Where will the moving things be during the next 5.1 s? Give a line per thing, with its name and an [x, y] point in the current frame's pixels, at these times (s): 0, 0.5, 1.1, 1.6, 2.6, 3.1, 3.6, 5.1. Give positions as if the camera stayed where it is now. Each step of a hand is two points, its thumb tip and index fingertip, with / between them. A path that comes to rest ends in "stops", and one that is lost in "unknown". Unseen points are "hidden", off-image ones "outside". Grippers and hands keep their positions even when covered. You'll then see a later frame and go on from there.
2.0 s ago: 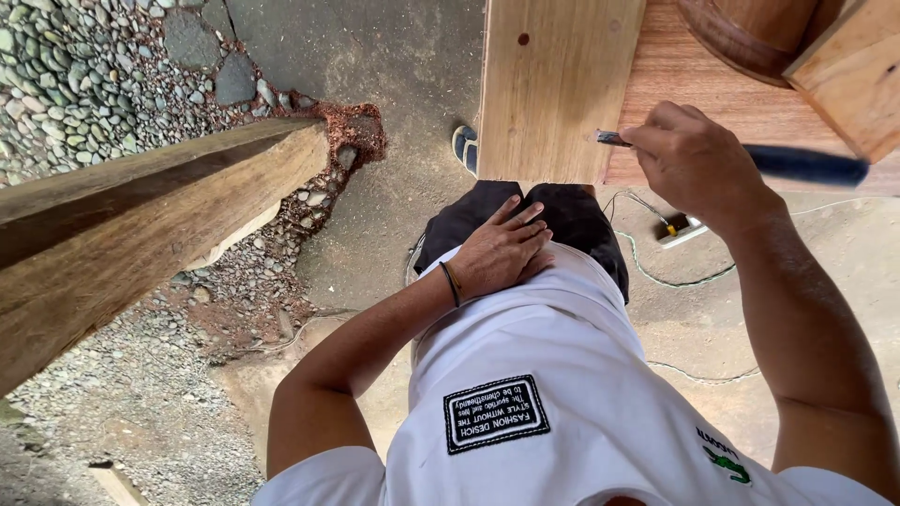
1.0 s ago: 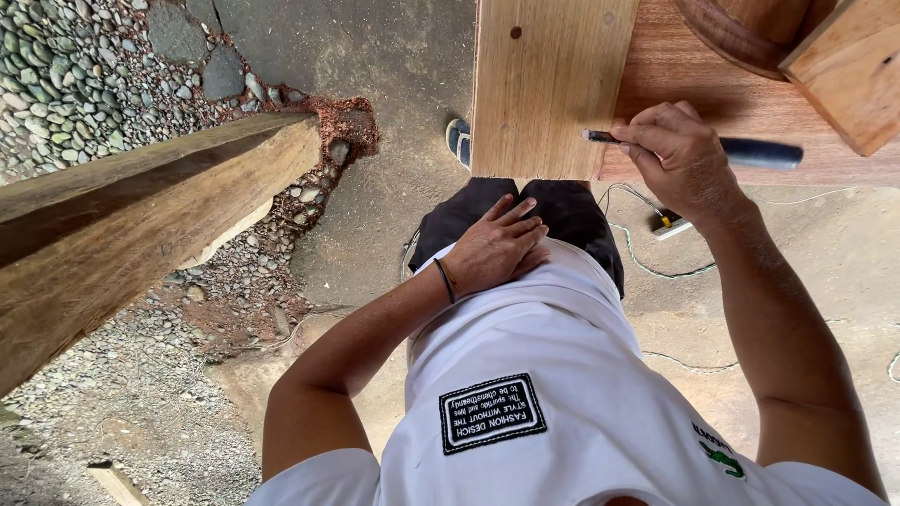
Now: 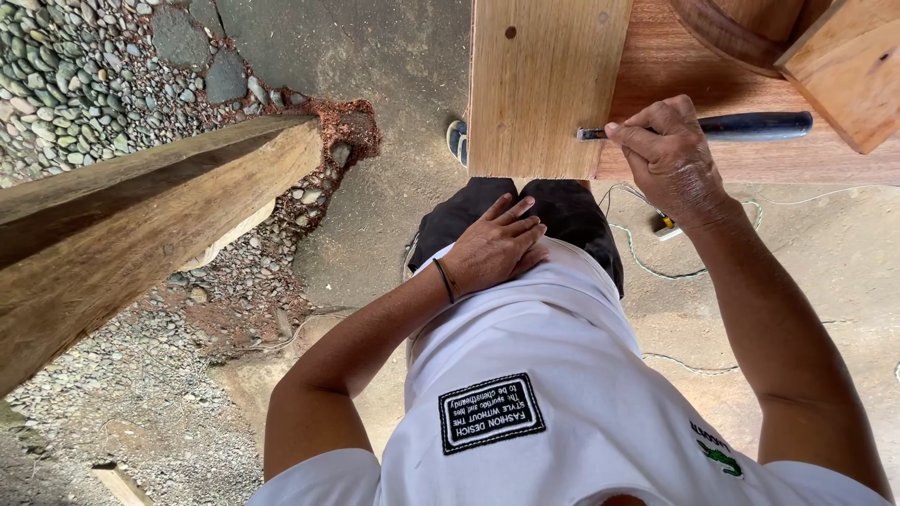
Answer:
chisel with dark blue handle: [695, 128] [690, 141] [726, 174] [619, 204] [606, 242] [627, 256] [662, 236] [887, 247]
left hand: [547, 254]/[545, 227] [541, 250]/[540, 224] [553, 232]/[557, 210] [547, 215]/[546, 186] [537, 216]/[536, 191] [543, 226]/[551, 194] [589, 188]/[599, 107] [849, 94]/[847, 20]
right hand: [616, 135]/[604, 129] [615, 135]/[613, 140] [632, 159]/[627, 164] [590, 168]/[594, 156] [580, 179]/[587, 169] [590, 187]/[600, 185] [653, 162]/[659, 153] outside

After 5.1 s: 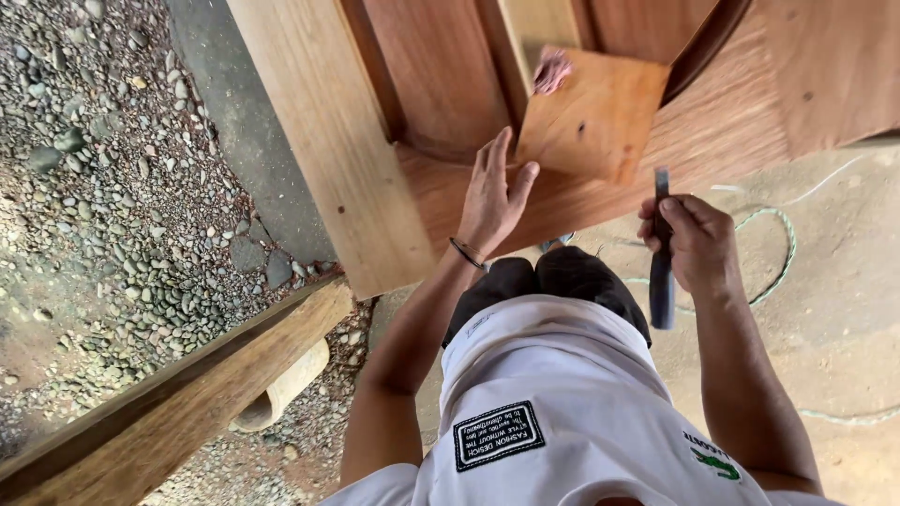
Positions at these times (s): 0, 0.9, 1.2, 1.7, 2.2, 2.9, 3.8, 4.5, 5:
chisel with dark blue handle: [661, 249] [815, 164] [783, 146] [849, 87] outside outside outside [884, 6] [868, 36]
square wooden board with putty: [592, 115] [520, 44] [433, 46] [496, 34] [673, 11] outside [677, 38] outside outside
left hand: [532, 166]/[507, 127] [470, 113]/[448, 87] [412, 126]/[377, 76] [501, 148]/[463, 56] [670, 88]/[652, 31] [723, 56]/outside [653, 36]/[651, 33] outside outside
right hand: [662, 199]/[647, 203] [824, 128]/[849, 111] [798, 108]/[810, 102] [872, 42]/[877, 30] [845, 20]/outside outside outside [796, 16]/outside [764, 42]/[737, 7]

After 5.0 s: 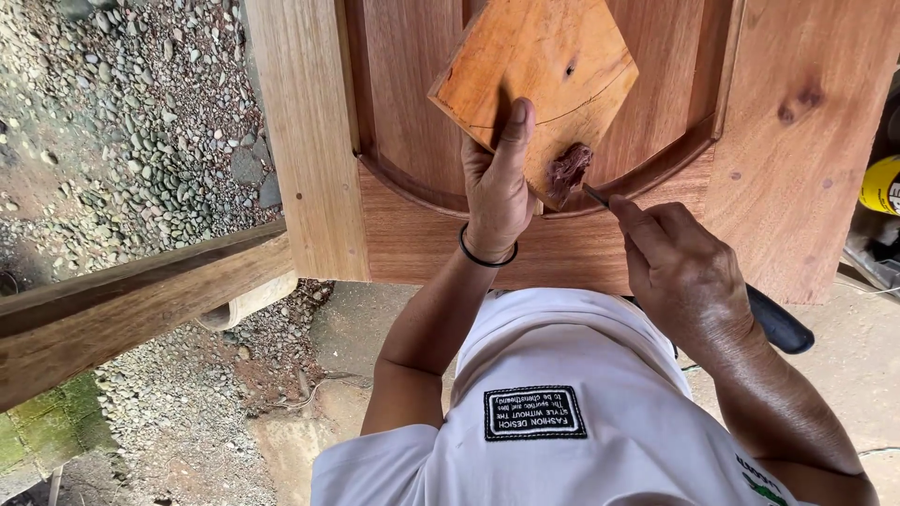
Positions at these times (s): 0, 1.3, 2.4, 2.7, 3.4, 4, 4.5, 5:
chisel with dark blue handle: [696, 267] [710, 263] [714, 259] [711, 258] [699, 271] [756, 211] [753, 197] [758, 195]
square wooden board with putty: [536, 83] [565, 71] [542, 71] [544, 76] [563, 75] [475, 79] [447, 102] [440, 97]
left hand: [522, 113]/[508, 77] [565, 138]/[539, 89] [532, 101]/[512, 63] [534, 105]/[510, 54] [546, 106]/[527, 61] [437, 103]/[432, 67] [410, 119]/[410, 97] [402, 120]/[396, 92]
right hand: [632, 230]/[616, 195] [627, 231]/[598, 191] [636, 221]/[609, 187] [630, 220]/[609, 188] [630, 233]/[611, 212] [717, 176]/[715, 156] [723, 153]/[725, 135] [719, 148]/[726, 132]

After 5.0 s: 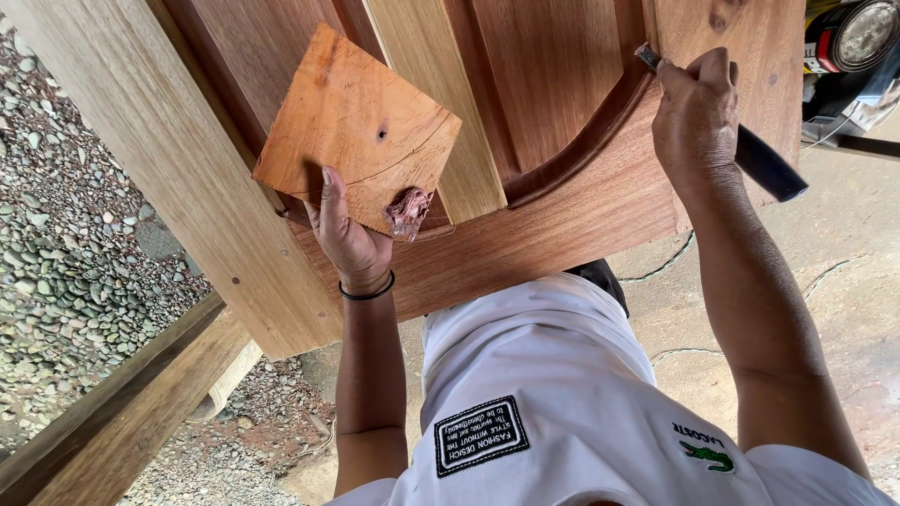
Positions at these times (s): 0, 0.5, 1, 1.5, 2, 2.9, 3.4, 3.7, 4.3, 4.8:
chisel with dark blue handle: [720, 121] [724, 118] [724, 120] [713, 131] [704, 118] [670, 132] [682, 136] [684, 144] [744, 104] [728, 138]
square wooden board with putty: [359, 135] [359, 133] [364, 129] [365, 127] [359, 127] [375, 131] [379, 127] [375, 130] [380, 124] [386, 123]
left hand: [326, 178]/[305, 146] [328, 176]/[305, 153] [329, 172]/[300, 146] [333, 173]/[312, 146] [331, 173]/[317, 151] [361, 178]/[349, 158] [364, 173]/[353, 155] [376, 187]/[355, 172] [377, 185]/[356, 167] [350, 168]/[329, 138]
right hand: [666, 82]/[667, 64] [665, 81]/[665, 63] [667, 79]/[658, 64] [669, 94]/[653, 74] [659, 88]/[656, 71] [638, 84]/[639, 70] [632, 103]/[633, 86] [653, 104]/[647, 86] [673, 83]/[652, 68] [669, 105]/[645, 90]

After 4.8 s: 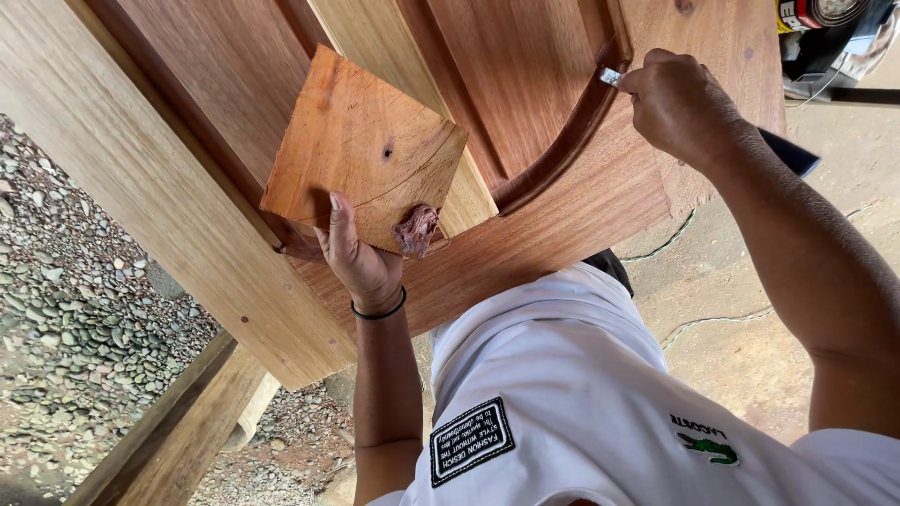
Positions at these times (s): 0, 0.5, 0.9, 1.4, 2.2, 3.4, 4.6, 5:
chisel with dark blue handle: [707, 121] [689, 99] [656, 126] [651, 145] [618, 289] [668, 270] [602, 239] [736, 193]
square wooden board with putty: [364, 155] [359, 159] [361, 160] [361, 156] [415, 153] [418, 137] [388, 165] [477, 153]
left hand: [335, 204]/[311, 177] [328, 204]/[308, 179] [333, 205]/[313, 177] [334, 204]/[316, 177] [377, 184]/[357, 150] [428, 197]/[396, 174] [335, 184]/[339, 151] [420, 201]/[423, 143]
right hand: [644, 95]/[618, 82] [631, 73]/[621, 52] [612, 83]/[612, 68] [606, 103]/[605, 91] [543, 252]/[520, 235] [604, 222]/[584, 212] [566, 193]/[554, 174] [693, 153]/[676, 140]

